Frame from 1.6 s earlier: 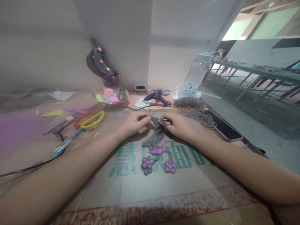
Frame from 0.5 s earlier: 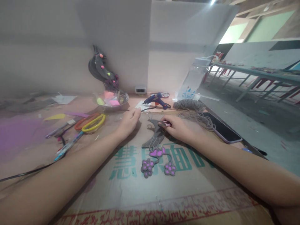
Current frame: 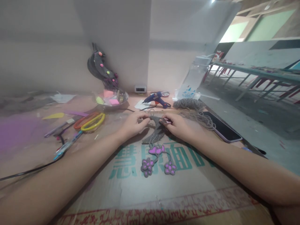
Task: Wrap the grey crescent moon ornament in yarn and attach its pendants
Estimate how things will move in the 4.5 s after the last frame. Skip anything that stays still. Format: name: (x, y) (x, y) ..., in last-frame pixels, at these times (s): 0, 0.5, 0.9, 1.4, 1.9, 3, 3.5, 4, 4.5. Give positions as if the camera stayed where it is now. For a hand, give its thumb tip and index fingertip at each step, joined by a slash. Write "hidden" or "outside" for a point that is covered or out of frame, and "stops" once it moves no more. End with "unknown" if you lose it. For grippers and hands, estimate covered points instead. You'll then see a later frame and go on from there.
small thread snips: (166, 121) (160, 117) (160, 118) (160, 118) (160, 116) (160, 117) (160, 117) (167, 121) (166, 123)
right hand: (162, 122)/(165, 125) (163, 119)/(160, 119) (163, 119)/(160, 118) (162, 120)/(161, 119) (164, 117)/(162, 118) (163, 119)/(161, 117) (163, 119)/(160, 118) (158, 122)/(164, 127) (158, 124)/(163, 128)

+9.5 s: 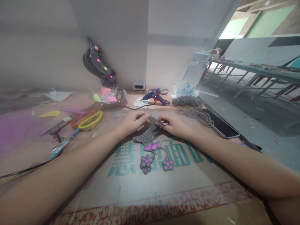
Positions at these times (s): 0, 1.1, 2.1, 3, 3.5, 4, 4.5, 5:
grey yarn crescent moon ornament with purple pendants: (154, 131) (156, 129) (156, 129) (156, 129) (161, 129) (162, 132) stops
small thread snips: (163, 121) (165, 116) (164, 118) (164, 118) (166, 115) (162, 118) (158, 121) (158, 122)
left hand: (150, 115)/(148, 124) (150, 116)/(150, 113) (149, 117)/(149, 120) (149, 118)/(149, 115) (150, 114)/(148, 124) (151, 117)/(147, 127) stops
right hand: (159, 125)/(159, 127) (159, 117)/(164, 124) (159, 119)/(165, 125) (159, 118)/(166, 124) (160, 114)/(161, 121) unknown

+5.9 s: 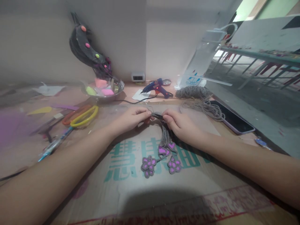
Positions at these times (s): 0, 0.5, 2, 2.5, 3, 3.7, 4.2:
small thread snips: (159, 116) (160, 115) (162, 116) (162, 116) (164, 114) (167, 112) (167, 113)
right hand: (163, 116)/(163, 122) (164, 115)/(162, 120) (164, 119)/(159, 113) (164, 119)/(159, 114) unknown

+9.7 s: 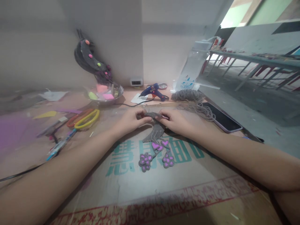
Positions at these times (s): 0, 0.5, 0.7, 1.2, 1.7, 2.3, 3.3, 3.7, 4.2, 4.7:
left hand: (152, 118)/(147, 121) (152, 120)/(150, 122) (153, 119)/(150, 120) (150, 114)/(147, 121) (150, 114)/(147, 118) (148, 114)/(147, 112) stops

